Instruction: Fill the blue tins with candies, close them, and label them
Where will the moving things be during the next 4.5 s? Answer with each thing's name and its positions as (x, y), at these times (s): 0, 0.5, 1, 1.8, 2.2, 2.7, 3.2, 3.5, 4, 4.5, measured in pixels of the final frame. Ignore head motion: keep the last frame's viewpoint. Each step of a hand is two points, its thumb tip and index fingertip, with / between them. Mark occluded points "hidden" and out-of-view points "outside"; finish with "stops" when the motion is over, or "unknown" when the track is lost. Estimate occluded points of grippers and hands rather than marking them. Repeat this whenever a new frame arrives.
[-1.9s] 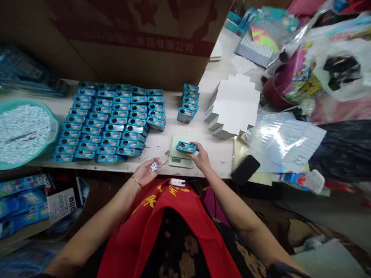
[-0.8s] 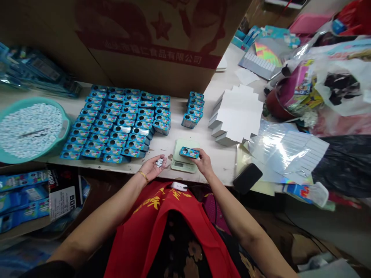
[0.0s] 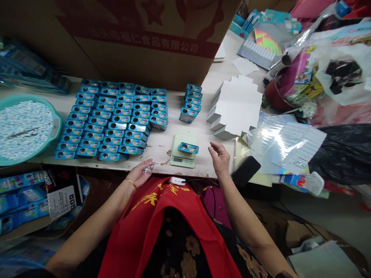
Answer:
blue candy tin: (188, 148) (183, 146) (156, 128) stops
blue candy tin: (188, 114) (188, 114) (185, 114) (183, 148) (186, 147) (187, 148) (184, 147) (169, 152) (176, 154) (181, 153)
handful of white candies: (149, 168) (142, 171) (133, 171) (152, 168) (150, 168) (151, 166) (155, 164) (161, 154) (164, 154) (168, 153)
left hand: (150, 164)/(151, 160) (145, 164)/(145, 162) (136, 164)/(135, 162) (154, 164)/(155, 159) (151, 165)/(152, 160) (151, 161)/(154, 159) (154, 158)/(158, 156) (160, 145)/(164, 146) (165, 147)/(169, 147) (169, 147)/(172, 147)
right hand: (210, 148)/(211, 143) (186, 151)/(186, 143) (172, 124)/(171, 119) (185, 152)/(183, 146) (198, 152)/(199, 142) (192, 152)/(193, 141) (189, 152)/(186, 144) (172, 158)/(166, 150) (177, 161)/(167, 154) (185, 160)/(177, 151)

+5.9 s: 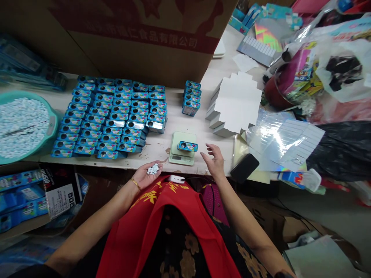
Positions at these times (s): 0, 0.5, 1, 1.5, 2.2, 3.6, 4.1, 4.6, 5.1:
handful of white candies: (153, 169) (154, 169) (168, 161) (163, 157) (143, 169) (169, 167) (157, 167) (160, 180) (161, 176)
left hand: (155, 165)/(158, 161) (155, 165)/(159, 161) (171, 156)/(173, 154) (165, 151)/(167, 147) (146, 162)/(147, 162) (173, 163)/(178, 157) (161, 162)/(166, 157) (165, 177)/(173, 170) (164, 174)/(171, 167)
right hand: (203, 154)/(206, 145) (189, 155)/(189, 146) (174, 160)/(171, 158) (187, 145)/(181, 143) (200, 161)/(197, 158) (178, 161)/(176, 160) (196, 152)/(192, 150) (168, 180)/(167, 179) (192, 147)/(189, 144)

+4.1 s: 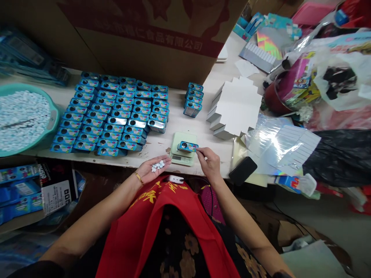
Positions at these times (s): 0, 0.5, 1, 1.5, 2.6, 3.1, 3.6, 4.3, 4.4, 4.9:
blue candy tin: (188, 147) (188, 147) (188, 147) (188, 147) (188, 147) (152, 132) stops
blue candy tin: (193, 107) (193, 107) (193, 107) (193, 107) (193, 107) (193, 107) (191, 107) (181, 145) (183, 144) (184, 145)
handful of white candies: (158, 165) (161, 179) (161, 175) (149, 173) (133, 176) (138, 169) (138, 164) (152, 164) (152, 164) (147, 167)
left hand: (162, 161)/(167, 156) (165, 176)/(173, 169) (164, 173)/(172, 166) (153, 170)/(158, 164) (136, 172)/(142, 165) (141, 164)/(147, 159) (141, 160)/(145, 154) (154, 157)/(160, 155) (154, 158)/(160, 155) (148, 160)/(153, 157)
right hand: (197, 153)/(193, 150) (169, 179)/(167, 179) (193, 147)/(191, 144) (198, 159)/(202, 150) (172, 143)/(172, 138) (162, 139)/(157, 139) (186, 113)/(185, 107) (180, 150)/(179, 146) (184, 150)/(184, 144) (197, 153)/(198, 146)

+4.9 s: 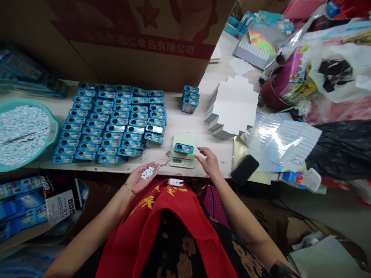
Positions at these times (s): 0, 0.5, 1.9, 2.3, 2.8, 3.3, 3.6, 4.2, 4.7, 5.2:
blue candy tin: (184, 148) (184, 148) (184, 148) (184, 148) (178, 151) (150, 145) stops
blue candy tin: (190, 103) (190, 103) (190, 103) (190, 103) (190, 103) (190, 103) (187, 104) (183, 149) stops
handful of white candies: (148, 172) (153, 170) (153, 169) (151, 174) (148, 175) (137, 173) (140, 173) (153, 169) (153, 181) (163, 170)
left hand: (148, 166)/(154, 162) (154, 164)/(159, 160) (155, 164)/(160, 158) (153, 169)/(158, 163) (152, 166)/(154, 167) (141, 165)/(143, 165) (144, 163)/(145, 163) (155, 161)/(160, 160) (158, 171)/(161, 170) (165, 164)/(167, 163)
right hand: (196, 156)/(197, 148) (195, 155)/(196, 149) (194, 148)/(191, 146) (193, 150)/(190, 149) (180, 156)/(177, 147) (171, 125)/(170, 120) (187, 105)/(186, 106) (169, 162)/(167, 158) (159, 181)/(156, 178) (168, 169)/(163, 167)

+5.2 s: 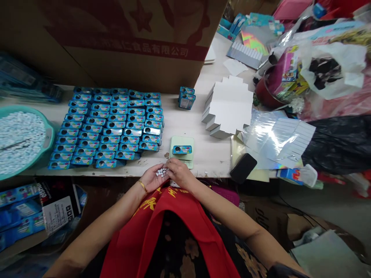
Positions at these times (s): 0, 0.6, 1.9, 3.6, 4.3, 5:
handful of white candies: (162, 172) (159, 170) (160, 169) hidden (159, 182) (160, 187)
right hand: (167, 171)/(162, 169) (182, 150)/(177, 147) (179, 154)/(175, 153) (187, 159)/(183, 151) (167, 181)/(162, 176) (164, 185)/(166, 185)

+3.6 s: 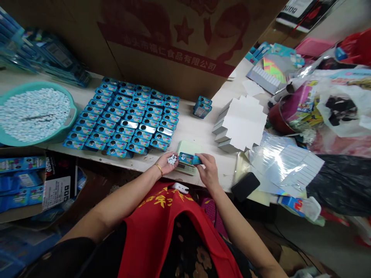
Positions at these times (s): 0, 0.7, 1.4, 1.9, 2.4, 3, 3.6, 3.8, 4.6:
handful of white candies: hidden (164, 180) (165, 185) (165, 174) (172, 162) (165, 163) (155, 170) (156, 170) (167, 164)
right hand: (197, 164)/(195, 155) (174, 180)/(169, 175) (170, 184)/(170, 184) (198, 164)/(204, 155) (188, 167)/(184, 158) (193, 161)/(196, 154) (218, 162)/(219, 157) (214, 163)/(215, 157) (191, 163)/(191, 154)

